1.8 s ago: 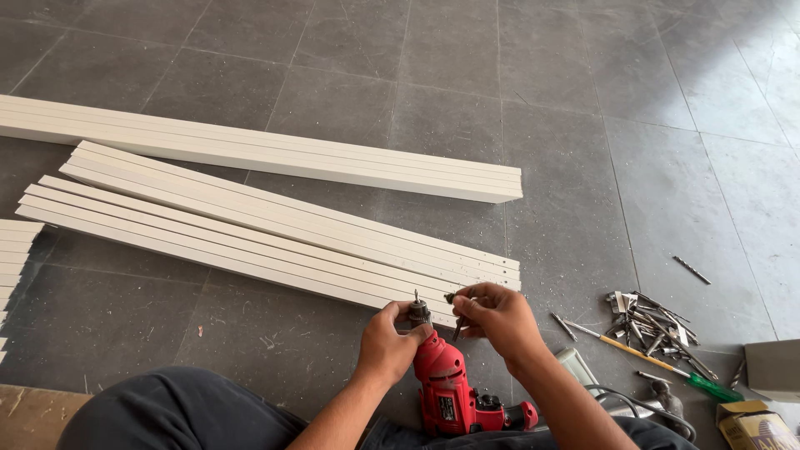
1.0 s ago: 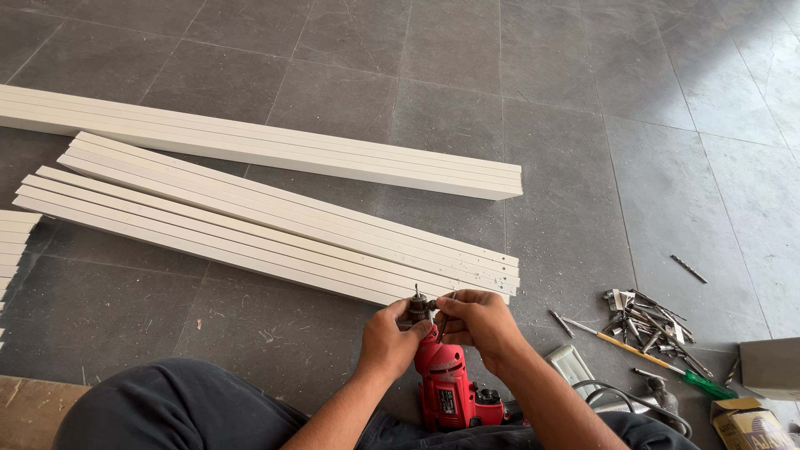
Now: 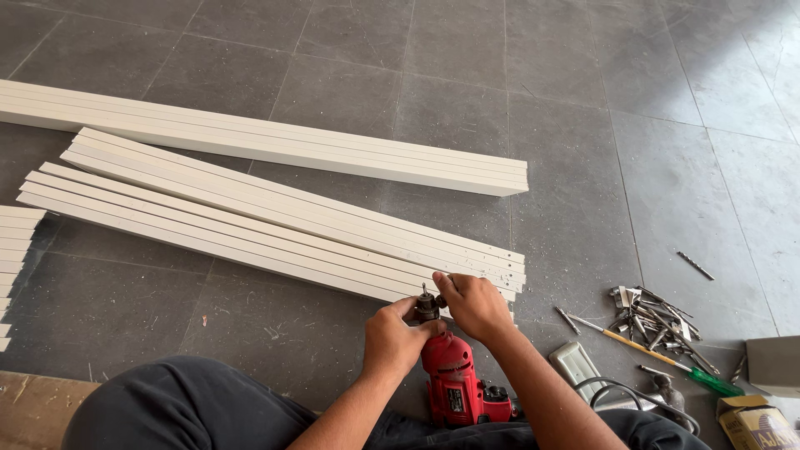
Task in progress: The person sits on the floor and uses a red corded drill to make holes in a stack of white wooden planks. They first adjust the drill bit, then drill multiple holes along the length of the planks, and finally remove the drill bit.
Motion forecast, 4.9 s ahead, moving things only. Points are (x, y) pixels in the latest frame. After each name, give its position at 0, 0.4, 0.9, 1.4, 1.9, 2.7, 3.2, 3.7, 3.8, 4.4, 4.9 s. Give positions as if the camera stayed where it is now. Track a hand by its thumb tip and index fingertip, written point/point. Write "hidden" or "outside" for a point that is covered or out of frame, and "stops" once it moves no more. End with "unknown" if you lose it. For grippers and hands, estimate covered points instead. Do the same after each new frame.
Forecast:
red corded drill: (451, 379) (449, 379) (449, 376) (451, 380) (455, 381) (452, 373) (456, 378) (456, 377) (455, 378) (414, 405) (412, 426)
metal chuck key: (442, 300) (434, 302) (439, 306) (457, 312) (453, 311) (436, 306) (461, 288) (443, 286) (439, 287) (480, 345) (451, 337)
thin steel drill bit: (424, 289) (418, 291) (421, 289) (418, 292) (425, 290) (419, 290) (428, 293) (418, 286) (416, 284) (399, 272) (416, 310)
left hand: (444, 325)/(429, 306) (439, 325)/(426, 310) (434, 320)/(431, 306) (447, 324)/(423, 309) (441, 325)/(432, 313) (430, 316)/(429, 306) (451, 323)/(420, 309) (451, 322)/(426, 312) (448, 318)/(429, 309) (427, 301)/(414, 314) (400, 337)/(430, 325)
right hand: (440, 275)/(455, 308) (436, 276)/(446, 302) (435, 306)/(447, 301) (454, 302)/(447, 305) (449, 294)/(441, 304) (446, 315)/(439, 305) (451, 296)/(447, 284) (426, 290)/(427, 291) (423, 291)/(424, 294) (474, 350)/(459, 343) (449, 332)/(436, 320)

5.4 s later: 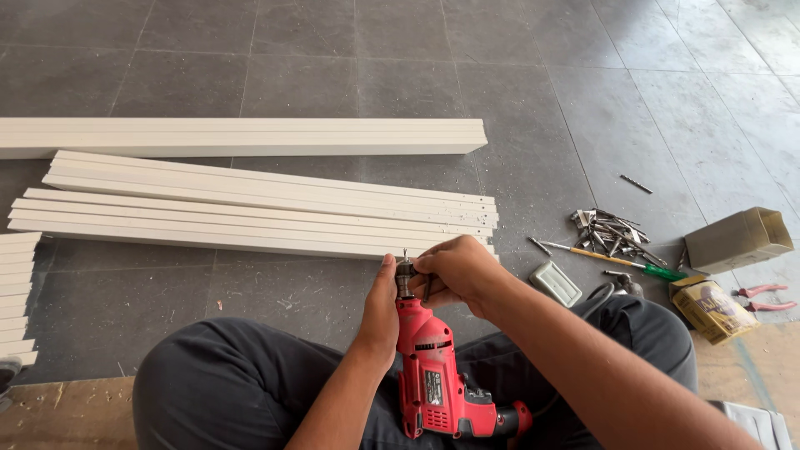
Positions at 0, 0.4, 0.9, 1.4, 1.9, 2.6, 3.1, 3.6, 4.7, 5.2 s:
red corded drill: (430, 369) (439, 372) (444, 378) (447, 376) (446, 377) (445, 375) (445, 373) stops
metal chuck key: (426, 275) (423, 263) (447, 264) (472, 265) (445, 275) (442, 277) (441, 277) (441, 276) (472, 272) (424, 297)
thin steel drill bit: (405, 255) (409, 259) (417, 263) (425, 267) (423, 275) (425, 271) (424, 272) (423, 271) (417, 265) (415, 267)
left hand: (387, 260)/(427, 266) (392, 258)/(430, 274) (395, 264)/(422, 266) (428, 285)/(445, 283) (454, 297)/(422, 292) (433, 299)/(446, 295) (418, 289)/(432, 288) (406, 281)/(427, 285) (407, 278)/(426, 288) (401, 274)/(424, 292)
right hand: (421, 258)/(415, 267) (427, 242)/(431, 280) (425, 256)/(439, 270) (463, 238)/(459, 255) (417, 283)/(416, 289) (423, 254)/(421, 265) (421, 256)/(420, 267) (422, 255)/(420, 266) (466, 279)/(459, 266) (444, 305)/(421, 295)

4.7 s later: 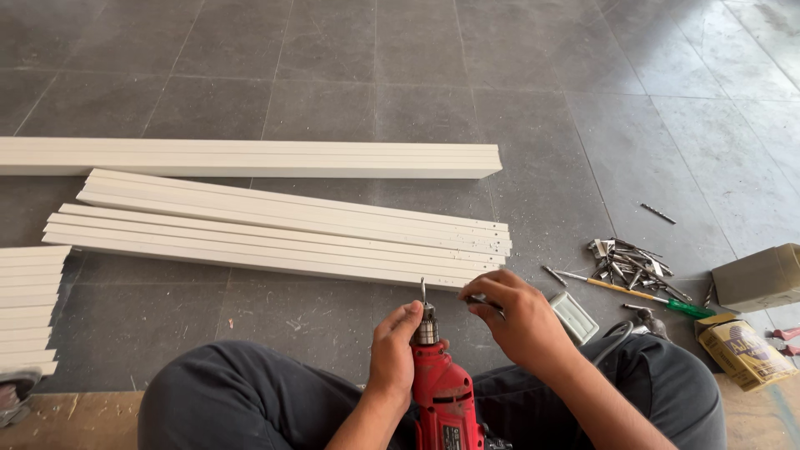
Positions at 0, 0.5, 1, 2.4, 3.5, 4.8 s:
red corded drill: (442, 402) (444, 401) (446, 404) (442, 396) (451, 397) (444, 425)
metal chuck key: (480, 300) (429, 324) (422, 320) (449, 314) (433, 316) hidden
thin steel drill bit: (424, 290) (422, 291) (419, 296) (416, 293) (425, 297) (412, 305)
right hand: (473, 306)/(467, 293) (448, 333)/(426, 322) (435, 342)/(423, 334) (452, 322)/(450, 304) (439, 322)/(437, 321) (414, 329)/(425, 326)

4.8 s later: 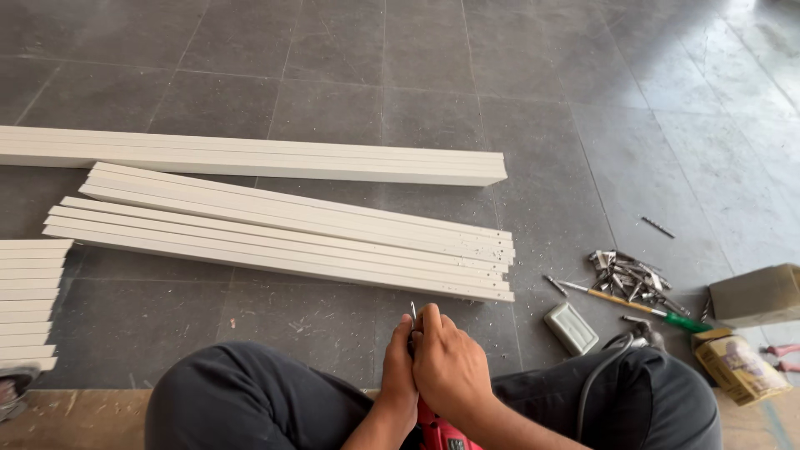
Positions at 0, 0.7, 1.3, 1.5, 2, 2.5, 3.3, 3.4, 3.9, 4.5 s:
red corded drill: (442, 432) (441, 414) (447, 411) (449, 411) (444, 431) (443, 412) (446, 414) (450, 423) (448, 429) (445, 411)
metal chuck key: hidden (468, 300) (432, 323) (435, 324) (442, 326) (448, 328) hidden hidden hidden (460, 301)
thin steel drill bit: (414, 311) (413, 303) (421, 299) (423, 296) (410, 308) (408, 308) (415, 302) (414, 303) (406, 309) (408, 306)
left hand: (403, 320)/(435, 334) (417, 312)/(423, 327) (411, 309)/(436, 323) (404, 302)/(439, 322) (389, 309)/(432, 329) (415, 316)/(421, 326) (392, 306)/(432, 327) (390, 305)/(431, 331) (391, 311)/(433, 323) (414, 315)/(422, 326)
right hand: (416, 335)/(427, 333) (460, 306)/(465, 310) (440, 334)/(443, 324) (436, 337)/(423, 325) (413, 339)/(419, 335) (458, 324)/(447, 324) (436, 337)/(419, 327) (441, 342)/(422, 327) (420, 336)/(419, 321) (449, 308)/(445, 311)

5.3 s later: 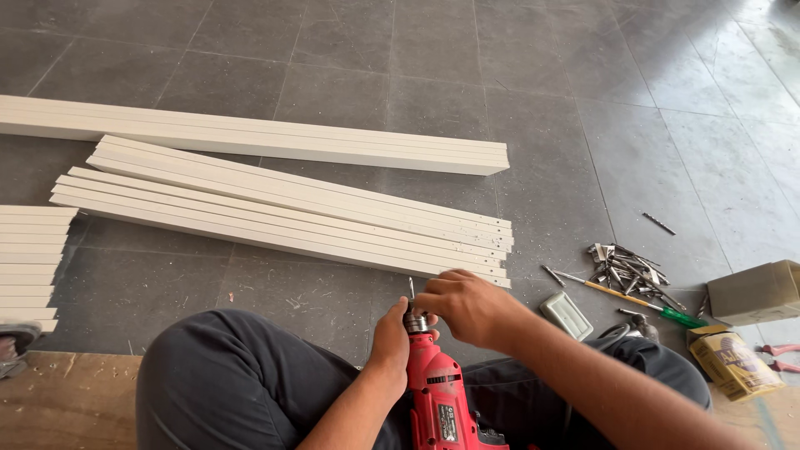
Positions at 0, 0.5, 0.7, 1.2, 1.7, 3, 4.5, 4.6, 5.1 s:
red corded drill: (439, 394) (444, 395) (443, 397) (443, 394) (456, 388) (445, 386) (441, 400) stops
metal chuck key: (421, 311) (435, 302) (433, 306) (425, 309) hidden (488, 339) (429, 306) (429, 306) (425, 320)
thin steel drill bit: (411, 288) (421, 288) (421, 291) (420, 294) hidden (429, 289) (419, 288) (419, 289) (413, 298)
left hand: (402, 298)/(426, 309) (411, 298)/(434, 312) (410, 301)/(436, 313) (409, 303)/(436, 322) (440, 319)/(468, 333) (425, 304)/(438, 315) (412, 297)/(433, 319) (412, 298)/(433, 322) (407, 308)/(428, 322)
right hand: (445, 310)/(425, 311) (433, 312)/(434, 301) (434, 315)/(436, 307) (440, 321)/(438, 318) (449, 368)/(448, 332) (486, 314)/(480, 323) (447, 317)/(435, 311) (443, 322)/(440, 317) (435, 330)/(427, 318)

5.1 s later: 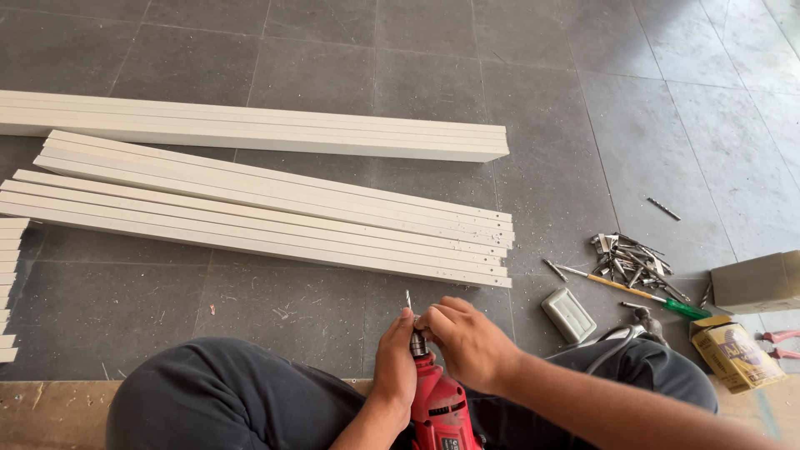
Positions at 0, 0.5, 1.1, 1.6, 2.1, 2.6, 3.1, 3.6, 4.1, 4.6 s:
red corded drill: (439, 410) (434, 403) (437, 400) (440, 401) (443, 408) (438, 406) (439, 405) (433, 406) (420, 413) (425, 402)
metal chuck key: (422, 326) (429, 322) (427, 316) (410, 308) (412, 315) (409, 309) (430, 309) (421, 305) (413, 305) hidden
thin steel drill bit: (409, 300) (406, 292) (411, 287) (411, 283) (409, 288) (402, 291) (410, 287) (408, 288) (397, 291) (393, 290)
left hand: (403, 311)/(425, 325) (394, 297)/(417, 316) (402, 296)/(427, 310) (407, 300)/(423, 309) (404, 306)/(424, 318) (391, 301)/(415, 313) (407, 306)/(433, 312) (399, 312)/(426, 311) (389, 312)/(416, 313) (384, 309)/(412, 317)
right hand: (433, 335)/(424, 325) (428, 307)/(424, 311) (436, 323)/(436, 315) (421, 324)/(408, 316) (424, 328)/(396, 327) (407, 317)/(403, 312) (415, 316)/(419, 303) (413, 308)/(409, 288) (408, 308)/(401, 317) (416, 306)/(402, 299)

